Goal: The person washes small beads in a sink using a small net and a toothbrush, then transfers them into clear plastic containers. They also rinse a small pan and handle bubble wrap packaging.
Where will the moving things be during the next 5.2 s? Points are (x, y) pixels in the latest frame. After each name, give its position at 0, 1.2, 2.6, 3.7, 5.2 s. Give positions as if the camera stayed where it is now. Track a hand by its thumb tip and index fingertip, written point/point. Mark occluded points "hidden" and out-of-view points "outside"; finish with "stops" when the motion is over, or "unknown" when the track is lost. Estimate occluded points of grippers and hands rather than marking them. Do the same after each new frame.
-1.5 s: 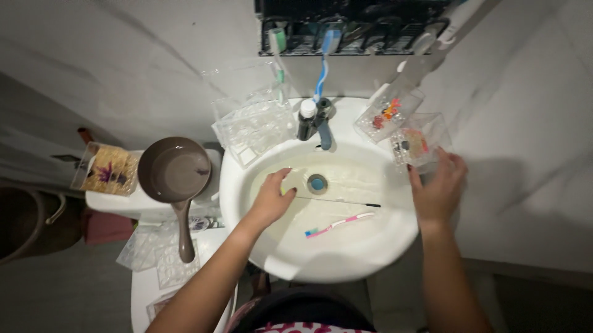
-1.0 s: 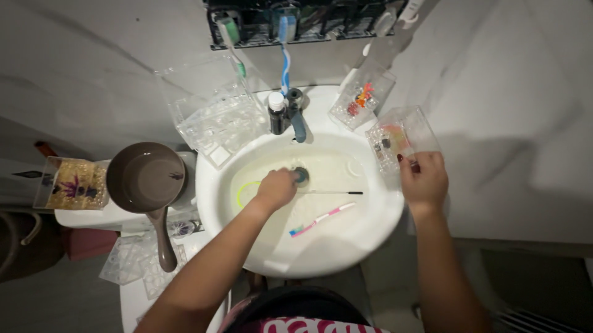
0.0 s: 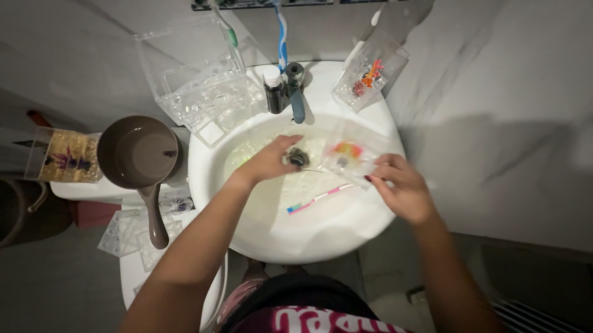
clear tank with pink and green ornament: (355, 155) (296, 142) (297, 142) (297, 143) (293, 156)
left hand: (296, 172)/(300, 138) (283, 164)/(271, 124) (283, 165)/(275, 128) (284, 166)/(272, 126) (279, 182)/(267, 139)
right hand: (372, 179)/(374, 176) (284, 86)/(284, 74) (295, 90)/(282, 77) (293, 90)/(280, 75) (308, 113)/(303, 92)

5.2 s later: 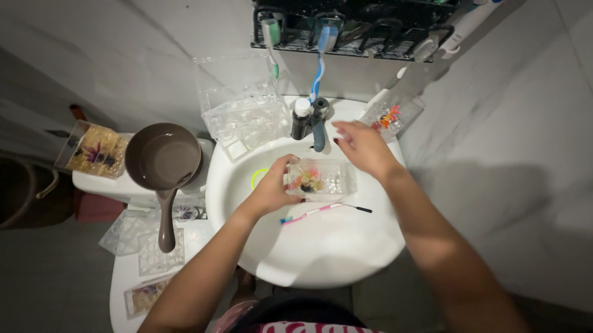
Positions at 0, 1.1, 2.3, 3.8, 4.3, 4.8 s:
clear tank with pink and green ornament: (319, 179) (296, 179) (272, 179) (275, 177) (278, 181) (264, 187)
small dark bottle with white cap: (300, 119) (299, 123) (298, 120) (301, 160) (305, 152) (331, 159)
left hand: (302, 201)/(296, 159) (285, 203)/(270, 159) (262, 206)/(246, 161) (261, 203)/(249, 150) (262, 205)/(252, 152) (252, 216)/(235, 165)
right hand: (338, 140)/(336, 120) (299, 102)/(308, 101) (289, 136)/(309, 114) (319, 152)/(311, 145) (326, 147)/(311, 137) (322, 172)/(320, 145)

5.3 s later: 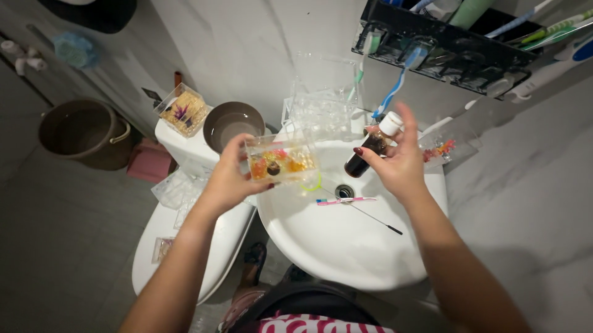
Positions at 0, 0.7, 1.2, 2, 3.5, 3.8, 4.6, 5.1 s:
clear tank with pink and green ornament: (281, 160) (295, 163) (298, 166) (358, 183) (450, 149) (448, 153) (458, 159) (458, 159)
clear tank with orange plant and clear beads: (445, 148) (445, 148) (445, 148) (459, 158) (546, 229) (532, 217) (428, 147) (427, 141)
small dark bottle with white cap: (371, 148) (363, 132) (358, 123) (363, 118) stops
left hand: (272, 185)/(254, 138) (292, 189)/(276, 145) (300, 189)/(287, 147) (368, 202)/(360, 155) (476, 175)/(460, 136) (464, 181)/(452, 136) (392, 180)/(399, 170) (403, 177)/(409, 157)
right hand: (361, 152)/(396, 106) (358, 134)/(369, 114) (360, 131)/(360, 107) (457, 172)/(461, 170) (547, 271)/(560, 266) (543, 263)/(555, 256) (443, 167)/(448, 164) (437, 156)/(442, 157)

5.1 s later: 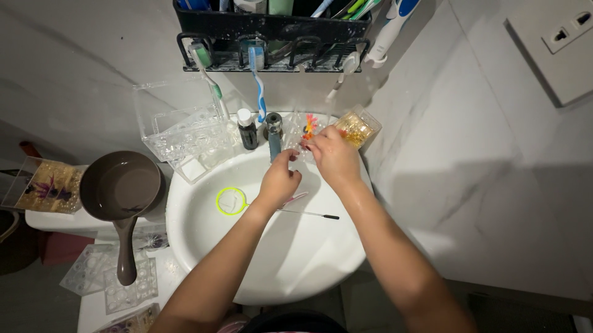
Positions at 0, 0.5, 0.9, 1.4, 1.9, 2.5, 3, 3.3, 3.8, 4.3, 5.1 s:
clear tank with tan beads and purple ornament: (128, 323) (128, 323) (128, 323) (128, 323) (128, 323) (128, 323) outside outside outside (226, 241) (282, 223)
small net with neon green rim: (232, 201) (232, 201) (232, 201) (232, 201) (232, 201) (232, 201) (232, 201) (232, 201) (232, 201) (232, 201) (221, 190)
left hand: (297, 173)/(295, 153) (284, 184)/(288, 169) (229, 221)/(233, 210) (226, 233)/(230, 223) (201, 267)/(211, 251) outside outside outside outside (183, 223)/(185, 207) (246, 205)/(244, 198)
right hand: (309, 146)/(312, 145) (303, 160)/(308, 142) (294, 199)/(288, 197) (287, 201)/(292, 199) (276, 197)/(276, 194) outside outside/(103, 323) outside/(97, 327) outside (247, 272)/(215, 212) (297, 243)/(270, 200)

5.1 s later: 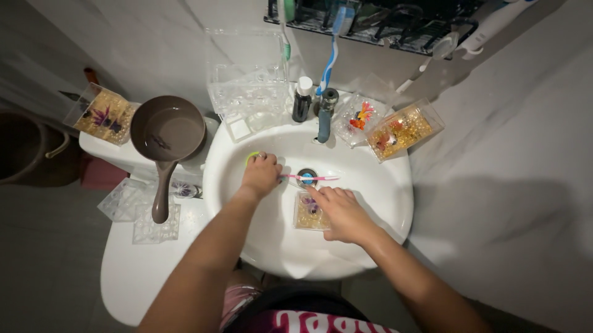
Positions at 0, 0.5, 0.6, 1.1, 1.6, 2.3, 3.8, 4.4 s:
clear tank with tan beads and purple ornament: (316, 211) (306, 206) (307, 201) (311, 191) (316, 190) (298, 175) stops
small net with neon green rim: (255, 161) (238, 168) (227, 172) (197, 186) (196, 187) (164, 196) (159, 130) (153, 142)
left hand: (278, 182)/(277, 174) (265, 174)/(266, 173) (256, 174)/(258, 172) (241, 184)/(236, 181) (245, 183)/(237, 180) (205, 194)/(197, 191) (113, 132)/(112, 114) (100, 132)/(102, 119)
right hand: (328, 234)/(309, 186) (319, 228)/(301, 182) (320, 224)/(302, 178) (320, 209)/(305, 166) (321, 218)/(314, 189) (237, 216)/(215, 194) (198, 146)/(200, 149) (198, 155)/(198, 157)

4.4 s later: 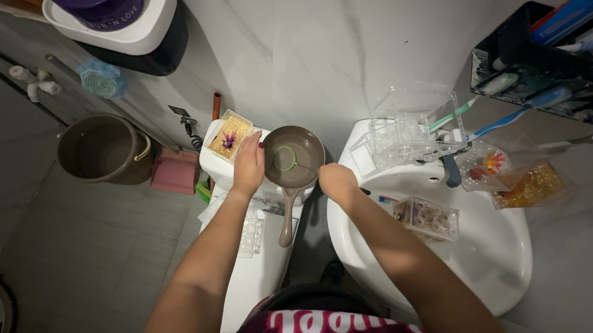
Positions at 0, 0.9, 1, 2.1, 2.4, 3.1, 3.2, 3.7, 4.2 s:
small net with neon green rim: (284, 158) (288, 155) (288, 153) (238, 123) (237, 119) (333, 179) (344, 198) (374, 218) (366, 222)
left hand: (260, 146)/(261, 133) (293, 147)/(293, 128) (293, 143)/(293, 125) (221, 116)/(224, 108) (221, 115)/(224, 109) (318, 171)/(325, 155) (340, 185)/(349, 170) (346, 196)/(358, 181) (220, 224)/(204, 211)
right hand: (328, 178)/(324, 180) (335, 183)/(323, 176) (337, 180)/(324, 174) (290, 151)/(273, 132) (294, 148)/(276, 130) (406, 232)/(389, 218) (425, 252)/(407, 237) (433, 261)/(424, 243) (294, 302)/(281, 294)

